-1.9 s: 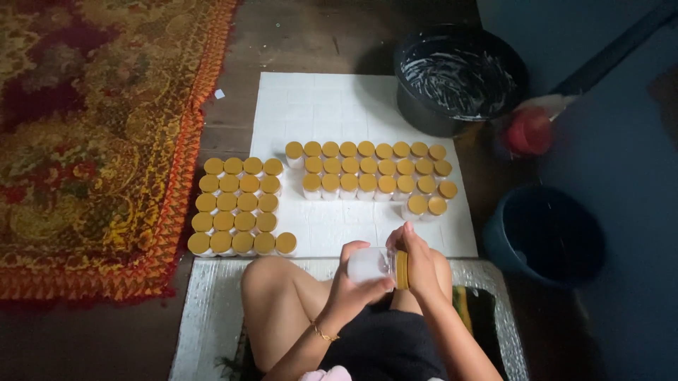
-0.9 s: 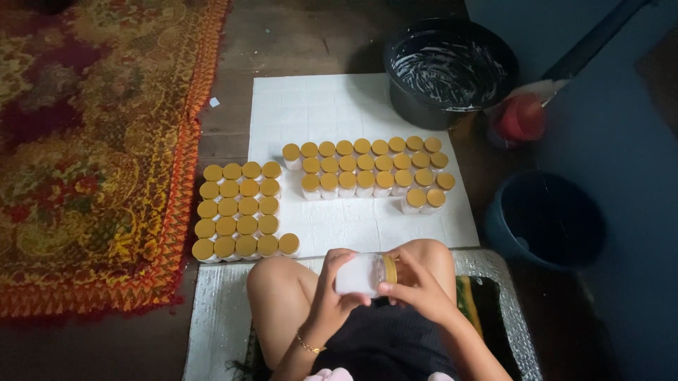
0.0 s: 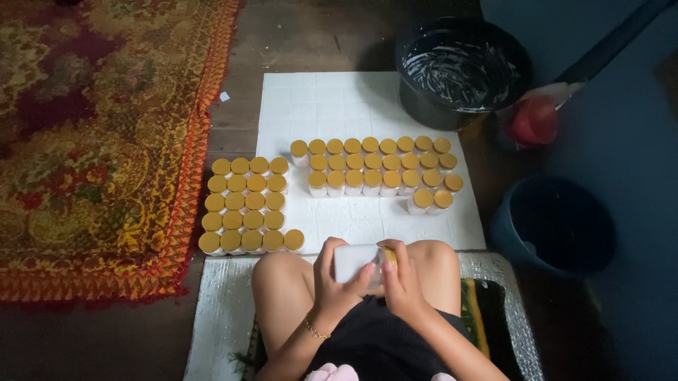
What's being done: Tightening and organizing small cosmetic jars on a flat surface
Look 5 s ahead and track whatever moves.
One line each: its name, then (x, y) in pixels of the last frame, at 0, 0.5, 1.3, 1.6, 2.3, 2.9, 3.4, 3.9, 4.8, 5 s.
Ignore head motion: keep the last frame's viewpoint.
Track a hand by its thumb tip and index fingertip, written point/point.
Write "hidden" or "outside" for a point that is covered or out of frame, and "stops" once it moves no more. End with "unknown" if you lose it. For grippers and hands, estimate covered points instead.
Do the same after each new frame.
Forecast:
white cosmetic jar with gold lid: (363, 265) (366, 252) (368, 243) (364, 261) (367, 248) (373, 267) (359, 264) (351, 281) (369, 325) (366, 344)
left hand: (370, 268)/(350, 253) (340, 257)/(348, 228) (351, 280)/(338, 215) (370, 268)/(348, 233) (367, 283)/(339, 215) (393, 291)/(364, 244) (357, 288)/(345, 243) (351, 275)/(346, 267) (344, 311)/(363, 305) (338, 318)/(360, 319)
right hand: (386, 260)/(380, 245) (380, 271)/(382, 238) (382, 262)/(390, 232) (373, 282)/(386, 241) (394, 248)/(383, 229) (405, 264)/(388, 245) (374, 269)/(377, 247) (372, 274)/(367, 260) (376, 342)/(383, 305) (367, 374)/(378, 324)

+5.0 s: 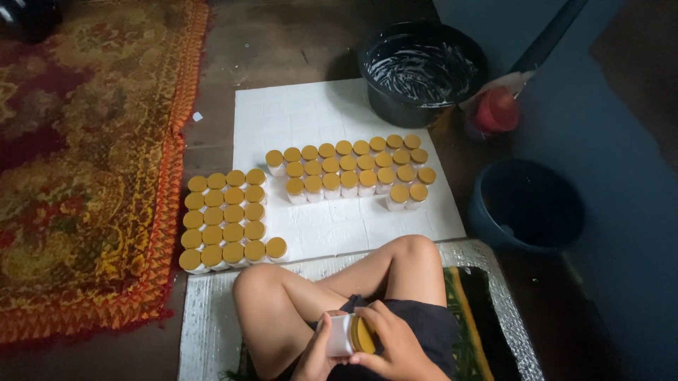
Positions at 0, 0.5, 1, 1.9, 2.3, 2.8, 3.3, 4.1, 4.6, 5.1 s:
white cosmetic jar with gold lid: (349, 334) (364, 355) (380, 370) (379, 344) (373, 347) (373, 342) (374, 345) (365, 353) (365, 341) (366, 363)
left hand: (321, 315)/(345, 315) (369, 358)/(352, 335) (349, 361)/(364, 338) outside/(359, 314) (378, 374)/(355, 327) (365, 356)/(350, 316) (375, 360)/(360, 328) (364, 360)/(351, 329) (374, 379)/(353, 317) (388, 374)/(357, 347)
right hand: (348, 359)/(356, 311) (388, 351)/(380, 330) (400, 380)/(389, 351) (415, 331)/(394, 314) (397, 354)/(388, 337) (411, 364)/(404, 331) (398, 336)/(386, 315) (387, 352)/(380, 325) (389, 329)/(379, 311) (387, 352)/(380, 332)

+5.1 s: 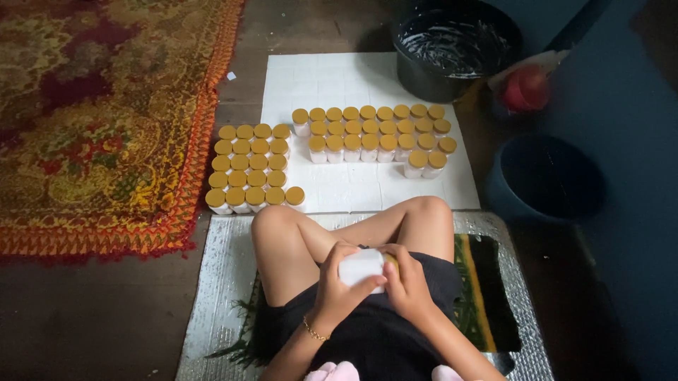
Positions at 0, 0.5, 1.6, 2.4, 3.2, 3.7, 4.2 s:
white cosmetic jar with gold lid: (366, 271) (367, 252) (370, 279) (367, 260) (378, 244) (378, 255) (381, 253)
left hand: (385, 279)/(359, 252) (352, 265)/(344, 232) (371, 275)/(368, 259) (333, 244)/(352, 235) (385, 267)/(368, 220) (386, 275)/(377, 240) (400, 285)/(374, 233)
right hand: (386, 266)/(381, 251) (382, 268)/(386, 231) (377, 293)/(385, 259) (374, 274)/(380, 240) (399, 247)/(388, 231) (402, 240)/(385, 231) (404, 240)/(395, 227)

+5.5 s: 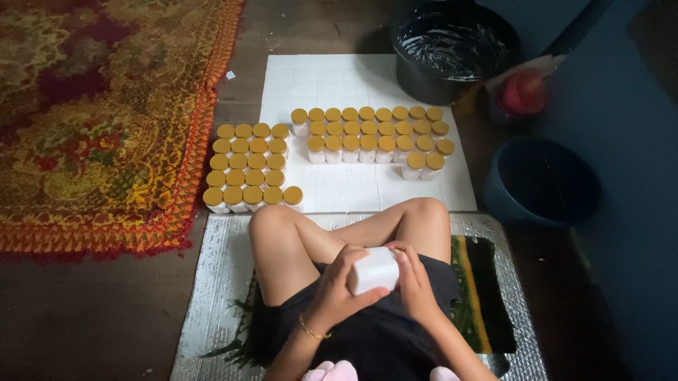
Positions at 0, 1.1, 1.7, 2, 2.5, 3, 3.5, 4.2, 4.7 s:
white cosmetic jar with gold lid: (375, 271) (377, 260) (377, 286) (385, 279) (357, 294) (367, 282) (358, 292) (363, 279) (367, 292)
left hand: (386, 292)/(367, 252) (376, 282)/(366, 242) (390, 300)/(379, 267) (389, 310)/(378, 264) (368, 303)/(348, 277) (375, 299)/(356, 254) (383, 314)/(349, 274) (352, 278)/(359, 250) (375, 306)/(366, 288)
right hand: (403, 257)/(387, 249) (399, 259)/(393, 241) (402, 263)/(384, 258) (412, 269)/(400, 256) (372, 295)/(373, 276) (387, 281)/(382, 263) (380, 286)/(370, 270) (374, 296)/(375, 257) (386, 260)/(364, 270)

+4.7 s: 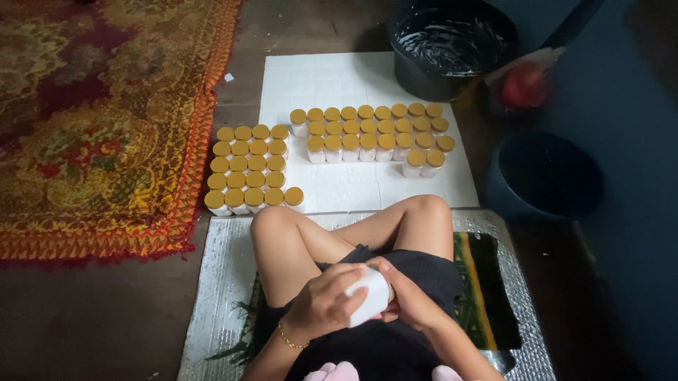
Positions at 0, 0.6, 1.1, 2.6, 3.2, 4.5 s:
white cosmetic jar with gold lid: (367, 294) (368, 282) (368, 268) (370, 281) (375, 287) (364, 271)
left hand: (374, 308)/(364, 291) (381, 301)/(355, 259) (364, 301)/(339, 231) (377, 317)/(365, 263) (393, 305)/(376, 282) (369, 275)/(355, 250)
right hand: (385, 261)/(363, 271) (392, 280)/(386, 259) (388, 280)/(388, 246) (398, 264)/(379, 256) (395, 260)/(374, 264) (384, 287)/(384, 253)

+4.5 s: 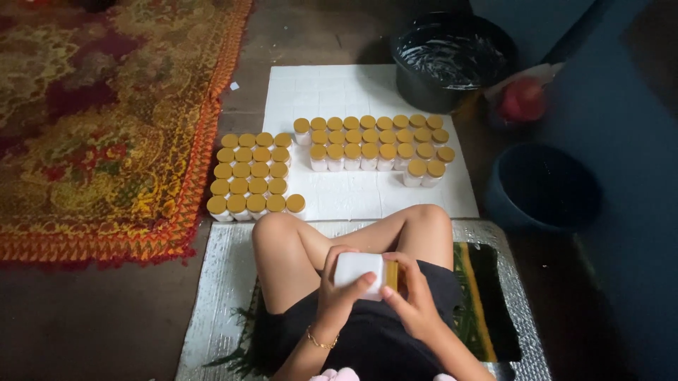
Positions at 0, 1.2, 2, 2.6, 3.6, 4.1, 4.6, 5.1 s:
white cosmetic jar with gold lid: (366, 275) (370, 271) (372, 272) (375, 251) (371, 269) (372, 278) (375, 277) (368, 273)
left hand: (370, 279)/(357, 254) (383, 279)/(363, 256) (385, 283)/(364, 252) (351, 257)/(353, 224) (350, 274)/(351, 242) (390, 296)/(367, 258) (365, 296)/(384, 294) (371, 278)/(362, 259)
right hand: (385, 292)/(386, 258) (401, 256)/(384, 246) (393, 269)/(388, 250) (387, 268)/(391, 238) (383, 284)/(387, 247) (397, 271)/(385, 256) (394, 259)/(377, 273) (386, 289)/(386, 258)

